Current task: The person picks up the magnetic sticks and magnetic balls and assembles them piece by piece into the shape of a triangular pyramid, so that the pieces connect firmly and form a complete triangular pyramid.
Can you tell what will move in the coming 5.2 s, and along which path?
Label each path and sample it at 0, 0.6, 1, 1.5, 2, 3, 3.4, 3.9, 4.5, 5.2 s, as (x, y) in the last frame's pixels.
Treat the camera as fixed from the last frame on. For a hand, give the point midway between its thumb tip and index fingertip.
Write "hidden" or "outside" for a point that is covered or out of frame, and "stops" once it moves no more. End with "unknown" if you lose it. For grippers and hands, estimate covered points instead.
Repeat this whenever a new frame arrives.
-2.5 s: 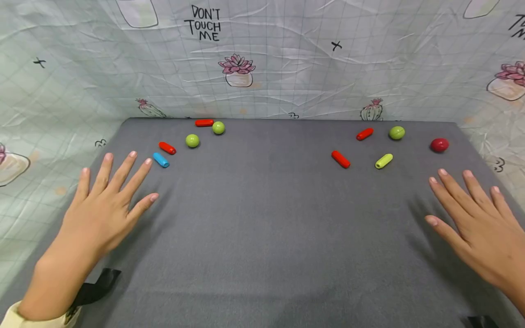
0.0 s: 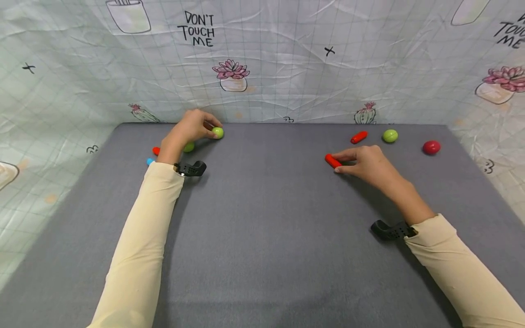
green magnetic ball: (217, 132) (223, 132) (226, 133) (231, 134) (248, 140) (274, 169) (280, 172) (287, 175) (288, 177) (287, 180)
red magnetic stick: (334, 162) (332, 161) (334, 159) (333, 157) (324, 159) (315, 173) (311, 177) (308, 179) (306, 180) (304, 183)
left hand: (218, 131) (221, 133) (226, 135) (230, 136) (248, 142) (274, 174) (280, 176) (288, 179) (289, 181) (288, 185)
right hand: (334, 163) (333, 162) (336, 159) (336, 158) (328, 161) (320, 176) (316, 179) (312, 181) (311, 182) (308, 186)

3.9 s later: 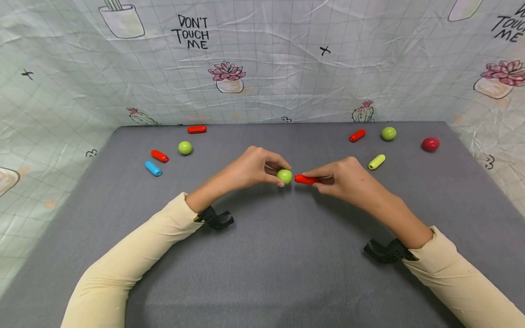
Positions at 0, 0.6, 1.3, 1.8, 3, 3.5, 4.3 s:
green magnetic ball: (285, 176) (286, 178) (284, 181) (284, 188) stops
left hand: (285, 180) (287, 182) (285, 186) (285, 192) (208, 122) (201, 128) (205, 129)
right hand: (309, 181) (308, 182) (306, 186) stops

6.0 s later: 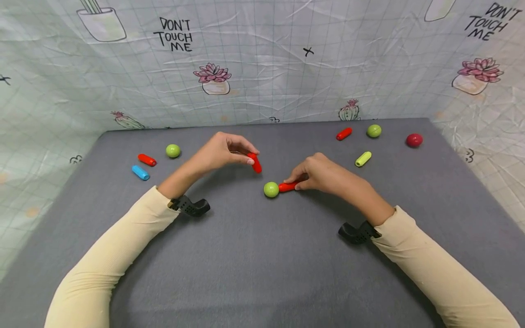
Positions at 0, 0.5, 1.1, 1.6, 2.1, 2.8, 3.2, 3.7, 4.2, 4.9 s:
green magnetic ball: (272, 190) (272, 190) (272, 190) (272, 190) (272, 190) (269, 186) (265, 180) (263, 178) stops
red magnetic stick: (255, 163) (256, 169) (259, 175) (262, 176) (264, 174) (265, 172) (267, 165) stops
left hand: (253, 158) (251, 164) (254, 171) (258, 170) (262, 168) (260, 166) (265, 180) (266, 179) stops
right hand: (290, 187) (287, 186) (287, 186) (288, 187) (288, 186) (287, 185) (281, 183) (284, 185) (330, 154) (413, 125)

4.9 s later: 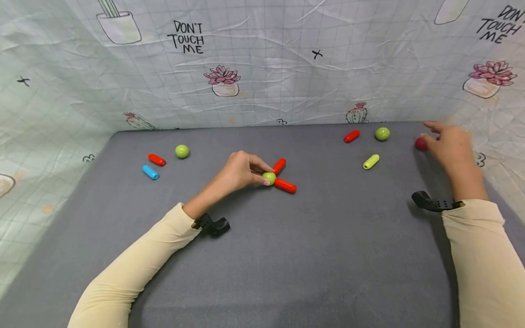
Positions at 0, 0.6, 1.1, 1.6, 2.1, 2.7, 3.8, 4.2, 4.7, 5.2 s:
dark red magnetic ball: (422, 143) (421, 147) (420, 147) (419, 148) (404, 145) (377, 149) (328, 164) (318, 165) (311, 168) (308, 172)
right hand: (423, 127) (418, 145) (418, 146) (417, 148) (399, 146) (371, 152) (323, 168) (314, 170) (308, 170) (303, 175)

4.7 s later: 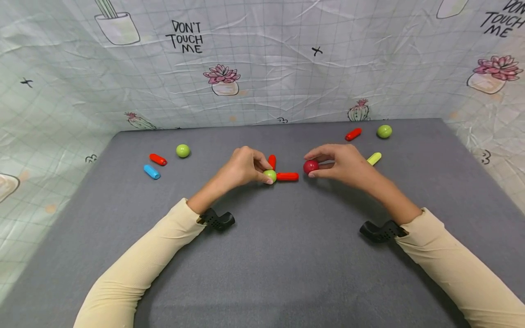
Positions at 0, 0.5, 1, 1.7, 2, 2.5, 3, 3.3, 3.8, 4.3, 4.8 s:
green magnetic ball: (270, 177) (270, 176) (270, 176) (271, 177) (271, 177) (272, 178) (289, 183) (289, 184) (293, 183) (301, 177) (302, 177)
red magnetic stick: (288, 177) (288, 176) (287, 176) (288, 176) (288, 174) (287, 171) (294, 171) (292, 169) (291, 166) stops
red magnetic stick: (272, 161) (272, 162) (272, 161) (271, 161) (268, 162) (265, 168) (278, 180) (272, 181) (274, 183) (286, 186) (287, 185)
dark red magnetic ball: (311, 167) (308, 171) (307, 173) (305, 173) (305, 171) (302, 165) (297, 155) (294, 155) (289, 154) (277, 156) (278, 155)
left hand: (270, 178) (270, 178) (270, 178) (271, 179) (271, 178) (269, 180) (283, 185) (249, 151) (154, 150) (154, 157) (160, 155)
right hand: (308, 169) (304, 174) (304, 176) (302, 176) (302, 173) (305, 168) (291, 176) (286, 183) (288, 184) (297, 179) (298, 178)

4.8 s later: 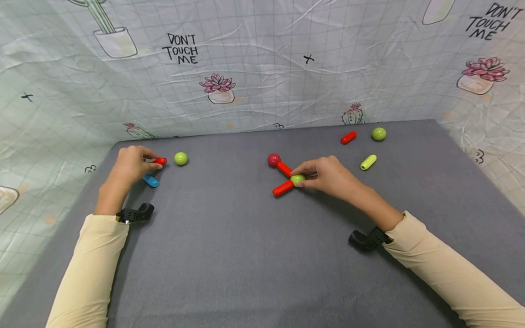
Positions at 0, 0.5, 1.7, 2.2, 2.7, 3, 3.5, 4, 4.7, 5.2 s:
green magnetic ball: (298, 180) (297, 180) (297, 180) (297, 180) (298, 180) (298, 179) (298, 180) (298, 180) (303, 164) (303, 163)
red magnetic stick: (283, 189) (283, 189) (283, 189) (283, 189) (283, 189) (283, 189) (283, 189) (283, 189) (295, 176) (295, 176)
red magnetic stick: (159, 161) (185, 153) (257, 167) (265, 170) (266, 174) (266, 174) (266, 174) (266, 174) (275, 169) (275, 173)
left hand: (158, 163) (187, 157) (258, 165) (265, 168) (263, 160) (266, 153) (272, 158) stops
right hand: (294, 181) (294, 182) (296, 182) (295, 181) (296, 182) (297, 182) (296, 181) (296, 181) (301, 165) (300, 164)

